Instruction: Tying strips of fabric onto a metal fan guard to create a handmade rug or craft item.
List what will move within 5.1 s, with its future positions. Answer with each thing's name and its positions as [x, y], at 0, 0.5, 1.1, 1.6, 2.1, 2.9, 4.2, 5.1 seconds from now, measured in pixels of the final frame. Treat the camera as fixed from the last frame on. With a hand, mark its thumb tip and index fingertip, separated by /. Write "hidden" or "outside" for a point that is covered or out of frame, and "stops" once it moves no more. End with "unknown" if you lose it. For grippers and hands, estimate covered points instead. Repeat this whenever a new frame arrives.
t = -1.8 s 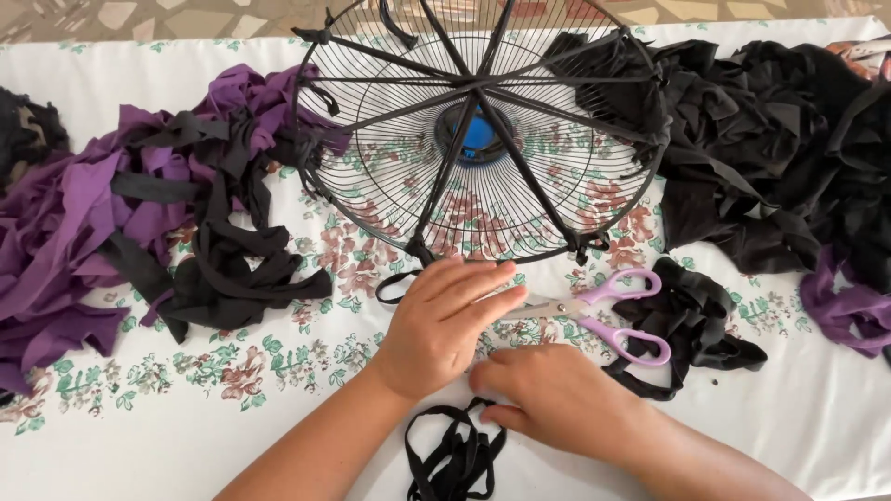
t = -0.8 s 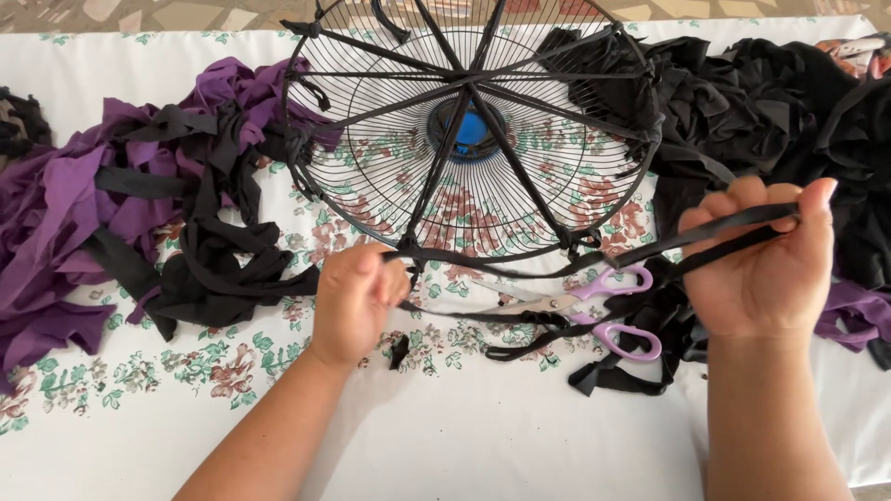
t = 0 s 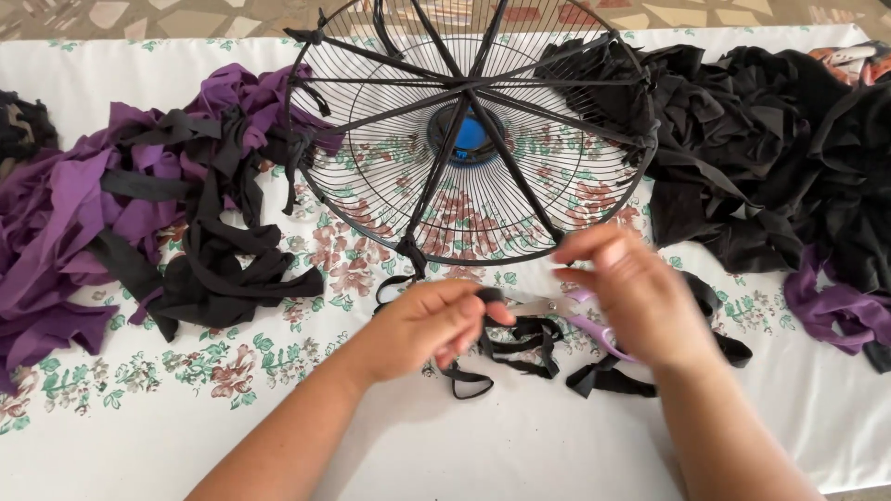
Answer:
long black fabric strip: [498, 303] [518, 318] [516, 324] [518, 322] [524, 300] [524, 306] [505, 321] [473, 331]
left hand: [478, 301]/[504, 323] [495, 338]/[500, 342] [463, 304]/[493, 320] [429, 289]/[445, 292] [494, 314]/[512, 311] [472, 313]/[485, 337] [444, 289]/[462, 311] [349, 238]/[373, 246]
right hand: [638, 229]/[604, 243] [540, 322]/[542, 339] [585, 268]/[581, 245] [644, 227]/[635, 273] [545, 304]/[541, 314] [571, 309]/[566, 328] [577, 260]/[574, 235] [644, 238]/[641, 268]

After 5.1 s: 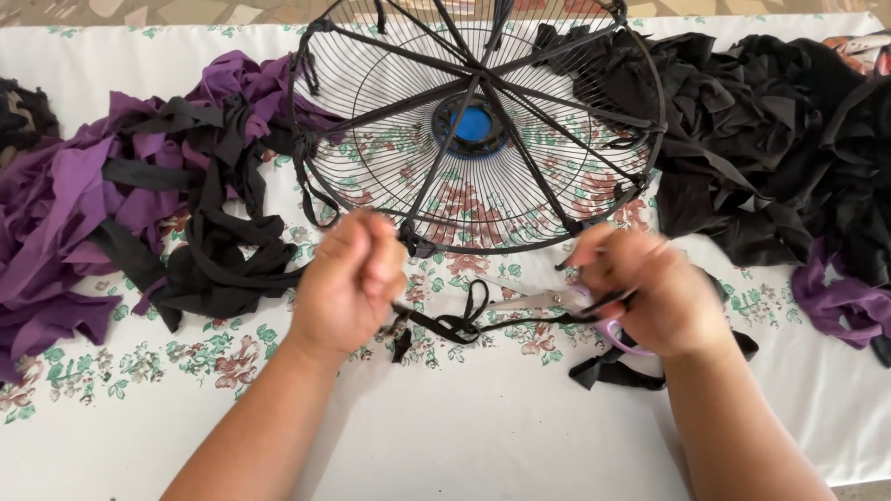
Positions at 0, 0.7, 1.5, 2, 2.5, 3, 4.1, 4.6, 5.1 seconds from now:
round black wire fan guard: [475, 113] [475, 113] [475, 113] [475, 113] [489, 118] [489, 115] [482, 118] [493, 109] [495, 120]
long black fabric strip: [480, 323] [531, 247] [506, 294] [512, 335] [502, 348] [502, 340] [502, 338] [479, 270] [494, 313]
left hand: [355, 227]/[380, 236] [448, 284]/[470, 280] [482, 309]/[502, 279] [497, 296]/[505, 270] [475, 276]/[478, 278] [478, 280]/[481, 283] [480, 284]/[488, 290] [467, 291]/[485, 311] [469, 308]/[493, 317]
right hand: [654, 230]/[651, 260] [699, 190]/[672, 222] [523, 305]/[521, 295] [521, 290]/[509, 291] [528, 277]/[512, 257] [557, 255]/[543, 232] [497, 268]/[491, 262] [542, 198]/[540, 204] [560, 253]/[563, 252]

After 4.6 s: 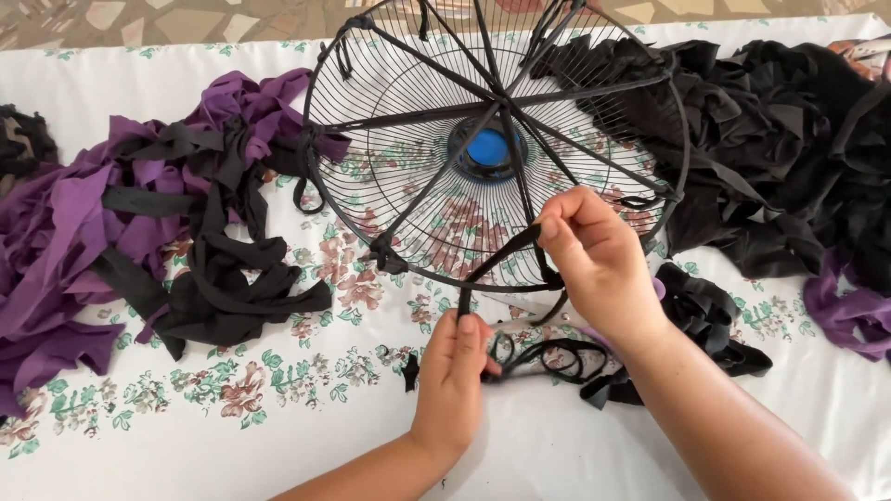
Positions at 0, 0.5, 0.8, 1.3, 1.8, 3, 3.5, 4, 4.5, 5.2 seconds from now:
round black wire fan guard: [491, 139] [493, 149] [497, 147] [490, 147] [488, 152] [487, 152] [483, 153] [498, 154] [495, 158] [483, 148]
long black fabric strip: [480, 299] [497, 345] [502, 345] [494, 345] [494, 365] [499, 368] [485, 353] [476, 298] [457, 257] [457, 295]
left hand: [468, 320]/[487, 339] [471, 339]/[496, 347] [491, 347]/[517, 339] [488, 342]/[493, 338] [485, 338]/[486, 337] [492, 345]/[495, 350] [467, 374]/[481, 384] [369, 328]/[401, 355] [363, 312]/[401, 319] [451, 367]/[476, 382]
right hand: [544, 226]/[542, 231] [564, 284]/[567, 283] [522, 398]/[530, 393] [534, 337]/[505, 308] [510, 339]/[500, 319] [520, 355]/[520, 336] [570, 314]/[566, 295] [656, 249]/[641, 237] [498, 362]/[480, 304] [558, 298]/[524, 270]

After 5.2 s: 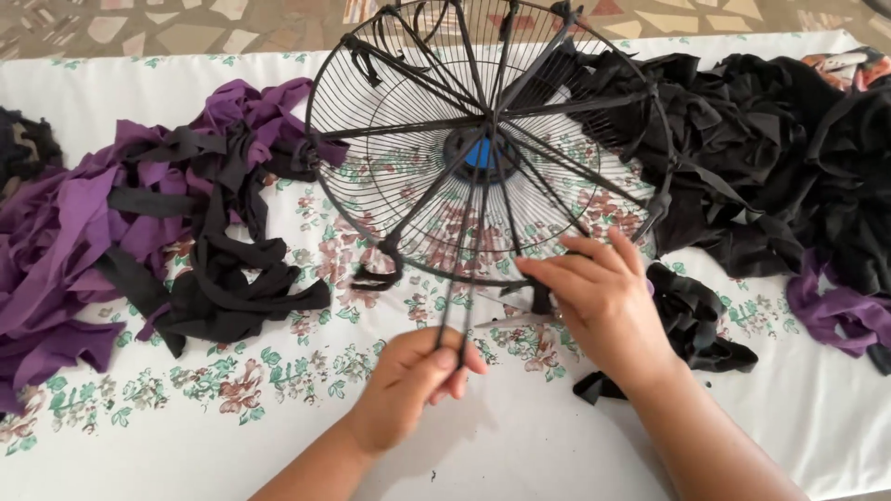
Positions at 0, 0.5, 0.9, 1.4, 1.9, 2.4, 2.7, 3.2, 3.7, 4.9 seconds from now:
round black wire fan guard: [486, 143] [483, 124] [484, 128] [487, 127] [482, 130] [488, 125] stops
long black fabric strip: [458, 285] [500, 300] [557, 238] [511, 277] [504, 276] [496, 283] [486, 270] [447, 256] [468, 272] [497, 285]
lilac-handled scissors: [554, 319] [554, 319] [554, 319] [554, 319] [554, 319] [575, 309] [581, 311] [604, 322] [576, 356] [597, 361]
left hand: [451, 355]/[475, 371] [505, 408]/[531, 420] [489, 342]/[497, 295] [448, 296]/[427, 258] [512, 300]/[530, 291] [494, 304]/[516, 312] [477, 281]/[500, 280] [439, 267]/[452, 263] [473, 286]/[488, 284] [499, 319]/[505, 327]
right hand: [556, 291]/[524, 262] [561, 293]/[543, 264] [571, 292]/[554, 308] [517, 374]/[534, 376] [517, 375]/[519, 364] [623, 343]/[624, 276] [615, 333]/[615, 306] [646, 363]/[645, 307] [601, 379]/[594, 328] [618, 378]/[630, 336]

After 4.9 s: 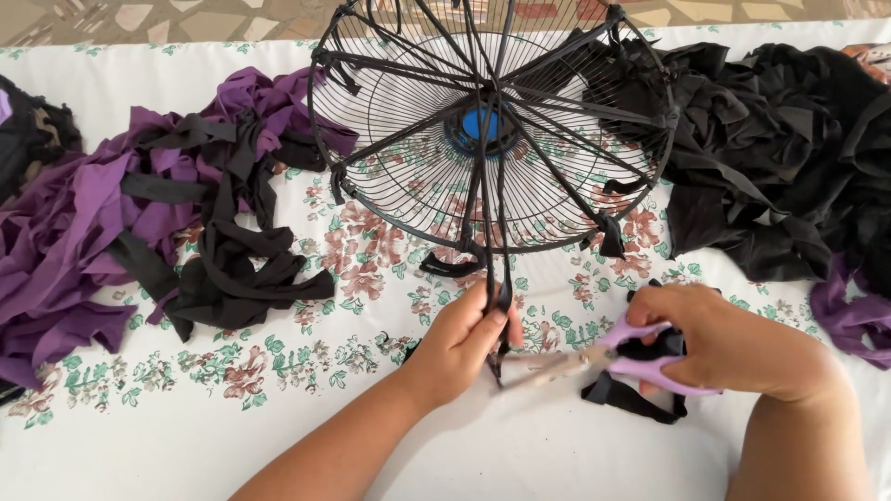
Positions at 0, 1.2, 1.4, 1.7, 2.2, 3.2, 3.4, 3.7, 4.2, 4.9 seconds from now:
round black wire fan guard: [489, 114] [482, 144] [489, 150] [481, 148] [479, 162] [474, 146] [469, 144] [464, 140] [476, 144] [479, 146]
long black fabric strip: [497, 278] [502, 267] [490, 273] [481, 288] [461, 208] [439, 185] [442, 187] [453, 187] [448, 187] [496, 225]
lilac-handled scissors: [599, 356] [588, 313] stops
left hand: [498, 312]/[505, 320] [422, 285]/[445, 262] [433, 274]/[449, 250] [503, 247]/[481, 236] [460, 225]/[477, 224] [445, 220]/[451, 170] [448, 218]/[448, 165] [460, 226]/[458, 174] [460, 223]/[455, 168] [504, 275]/[498, 272]
right hand: [621, 374]/[634, 331] [501, 342]/[497, 349] [487, 348]/[479, 353] [478, 349]/[481, 351] [491, 228]/[477, 214] unknown

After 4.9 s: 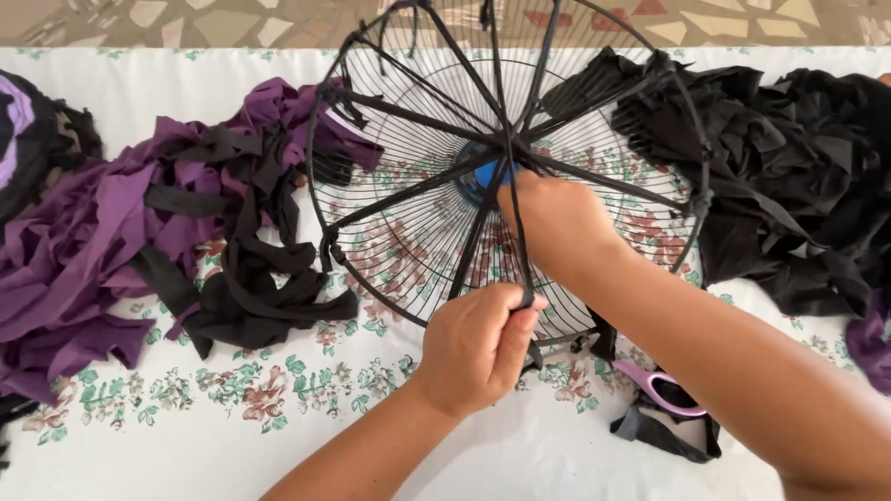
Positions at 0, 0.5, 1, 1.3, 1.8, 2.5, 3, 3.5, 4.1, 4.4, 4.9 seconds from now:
long black fabric strip: [522, 250] [543, 308] [559, 291] [560, 287] [553, 309] [524, 302] [528, 317] [520, 301] [515, 308] [520, 339] [510, 332]
left hand: [536, 309]/[528, 304] [538, 279]/[528, 284] [566, 360]/[573, 357] [549, 492]/[552, 477] [465, 347]/[490, 321] [478, 354]/[492, 339] [500, 349]/[519, 309] [498, 353]/[518, 324] [516, 354]/[529, 328] [505, 347]/[526, 328] [506, 341]/[507, 323]
right hand: [529, 216]/[523, 204] [555, 406]/[551, 405] [605, 261]/[565, 265] [576, 291]/[528, 289] [576, 374]/[542, 407] [527, 352]/[502, 363] [535, 368]/[518, 364] [521, 357]/[512, 354] [522, 373]/[524, 368] [580, 407]/[558, 381] [520, 332]/[518, 331]

